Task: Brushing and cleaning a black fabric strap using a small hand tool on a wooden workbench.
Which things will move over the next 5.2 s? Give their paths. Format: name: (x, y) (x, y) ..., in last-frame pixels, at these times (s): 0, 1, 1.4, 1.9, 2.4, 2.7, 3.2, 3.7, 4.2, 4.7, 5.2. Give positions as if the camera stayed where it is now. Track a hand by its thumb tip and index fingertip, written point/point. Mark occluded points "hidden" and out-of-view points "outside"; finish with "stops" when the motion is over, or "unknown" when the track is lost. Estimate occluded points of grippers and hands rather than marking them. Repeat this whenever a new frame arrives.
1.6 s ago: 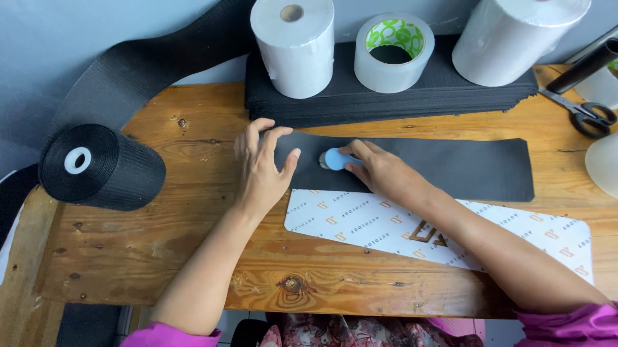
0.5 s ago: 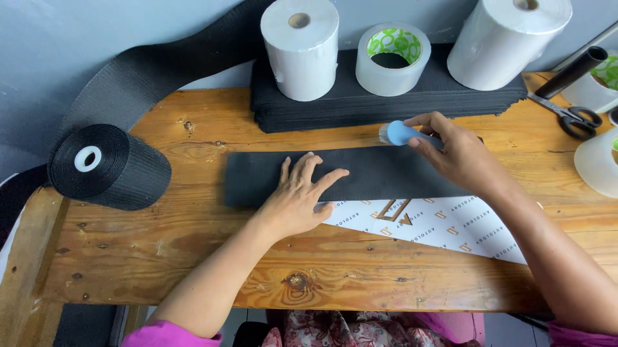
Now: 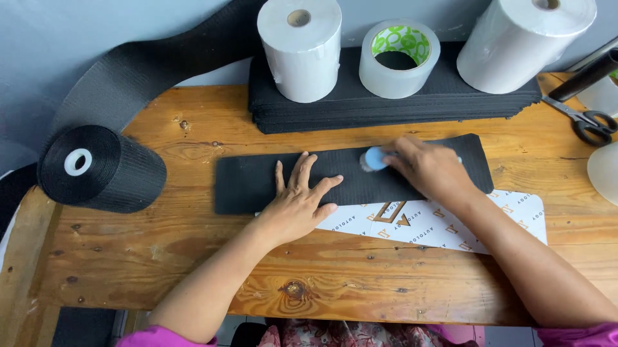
small blue brush: (380, 158) (361, 186) (367, 177) (372, 157) (369, 176) (379, 152) (373, 181) (367, 180) (383, 146) (355, 165) (374, 162)
right hand: (389, 158)/(387, 148) (363, 185)/(364, 183) (367, 178)/(370, 173) (376, 161)/(380, 156) (368, 176)/(372, 174) (383, 155)/(392, 150) (372, 180)/(377, 180) (369, 176)/(374, 179) (388, 149)/(394, 145) (362, 171)/(362, 167) (374, 164)/(379, 158)

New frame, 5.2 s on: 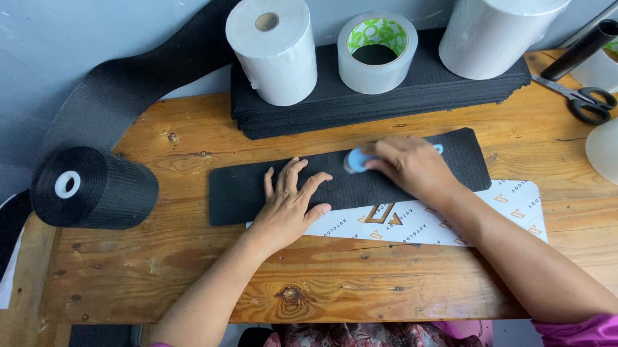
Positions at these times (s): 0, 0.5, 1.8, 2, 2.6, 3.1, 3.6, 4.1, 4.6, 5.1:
small blue brush: (363, 160) (373, 147) (388, 182) (359, 202) (368, 178) (361, 212) (361, 152) (372, 143) (361, 159) (348, 176)
right hand: (363, 163)/(367, 156) (375, 151)/(378, 143) (385, 181)/(389, 179) (351, 203)/(358, 201) (366, 178)/(371, 175) (354, 211)/(355, 209) (366, 154)/(371, 150) (376, 146)/(384, 140) (364, 161)/(368, 156) (350, 178)/(353, 173)

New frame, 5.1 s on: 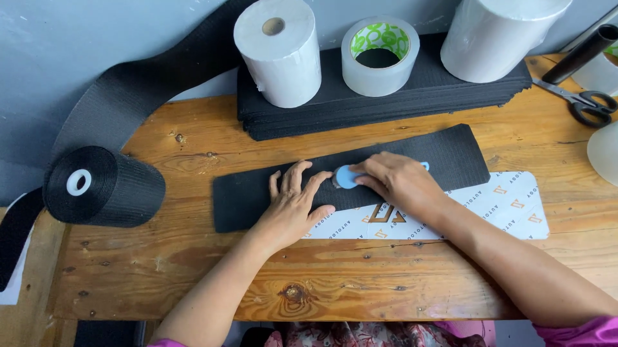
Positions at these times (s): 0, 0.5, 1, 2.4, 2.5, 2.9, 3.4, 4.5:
small blue brush: (351, 176) (368, 160) (346, 181) (419, 135) (426, 132) (450, 121) (436, 166) (392, 144)
flat black fabric strap: (352, 180) (352, 179) (341, 182) (311, 194) (310, 194) (310, 194) (310, 194) (320, 186)
white printed card with logo: (392, 212) (392, 212) (382, 212) (369, 214) stops
right hand: (353, 178)/(356, 173) (375, 161)/(377, 154) (349, 182)/(356, 180) (430, 135)/(430, 127) (439, 133)/(439, 125) (454, 123)/(465, 114) (444, 163)/(439, 158) (403, 146)/(402, 139)

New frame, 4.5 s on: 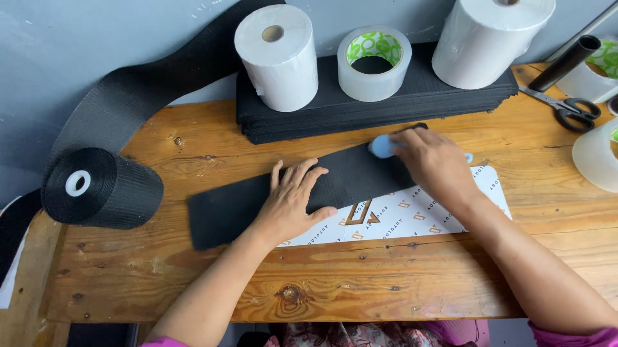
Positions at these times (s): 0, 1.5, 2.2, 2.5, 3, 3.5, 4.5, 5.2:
small blue brush: (387, 147) (377, 150) (353, 171) (354, 166) (351, 170) (386, 171) (370, 162) (369, 147)
flat black fabric strap: (317, 187) (350, 174) stops
left hand: (335, 211)/(327, 170) (336, 217)/(343, 191) stops
right hand: (397, 149)/(396, 141) (389, 152)/(386, 143) (362, 173)/(359, 165) (364, 168)/(363, 163) (360, 170)/(358, 164) (396, 168)/(389, 160) (376, 161)/(374, 154) (376, 152)/(378, 141)

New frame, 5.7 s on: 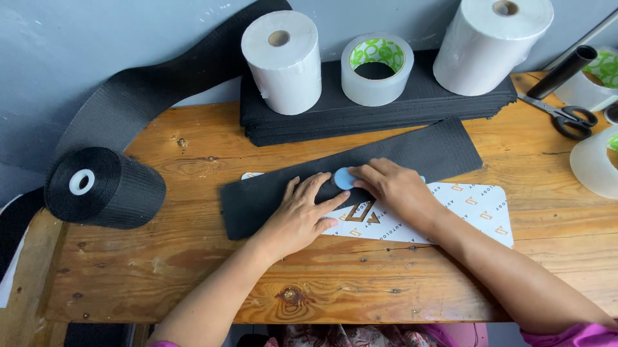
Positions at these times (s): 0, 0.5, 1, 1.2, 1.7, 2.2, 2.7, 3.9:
small blue brush: (348, 178) (351, 178) (433, 154) (415, 149) (377, 174) (339, 167) (321, 181) (317, 179)
flat black fabric strap: (352, 179) (352, 179) (405, 169) (413, 169) (413, 164) (431, 182) (446, 197) (444, 202)
white printed card with logo: (369, 213) (369, 213) (372, 214) (375, 216) (374, 219) (380, 220) stops
left hand: (336, 220)/(347, 196) (337, 222)/(346, 195) (340, 227)/(339, 185) (342, 227)/(343, 189) (348, 244)/(350, 203) (346, 237)/(364, 216) (336, 233)/(360, 216) (337, 231)/(357, 220)
right hand: (353, 180)/(354, 175) (357, 181)/(354, 170) (443, 156)/(442, 150) (428, 153)/(427, 147) (390, 178)/(385, 168) (350, 167)/(349, 162) (327, 182)/(329, 173) (324, 182)/(328, 172)

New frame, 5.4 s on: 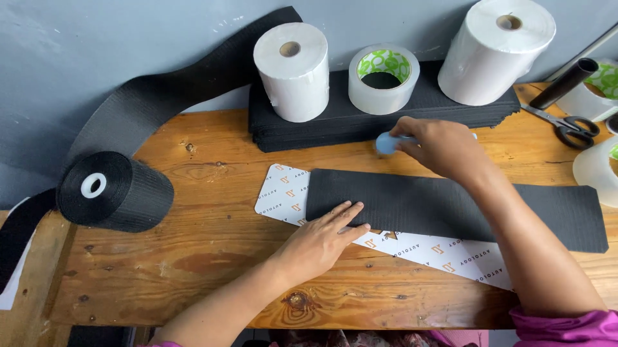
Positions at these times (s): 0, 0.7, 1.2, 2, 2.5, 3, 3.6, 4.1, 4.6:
small blue brush: (391, 143) (323, 182) (328, 173) (347, 172) (341, 174) (335, 174) (321, 179) (321, 181) (325, 176)
flat black fabric strap: (454, 209) (454, 200) (453, 197) (449, 194) (449, 186) (442, 178) (440, 175) (438, 172) (435, 168)
white printed card with logo: (387, 227) (387, 227) (387, 227) (387, 227) (386, 221) (383, 216) (383, 212) (383, 210) (382, 208)
left hand: (339, 237)/(365, 229) (345, 238)/(367, 226) (344, 239)/(366, 226) (345, 239)/(367, 224) (345, 237)/(365, 223) (348, 235)/(364, 219) stops
right hand: (400, 147)/(397, 136) (330, 188)/(332, 179) (335, 176)/(331, 166) (359, 171)/(351, 160) (351, 175)/(346, 166) (342, 174)/(339, 165) (331, 183)/(323, 168) (326, 184)/(323, 174) (333, 180)/(327, 169)

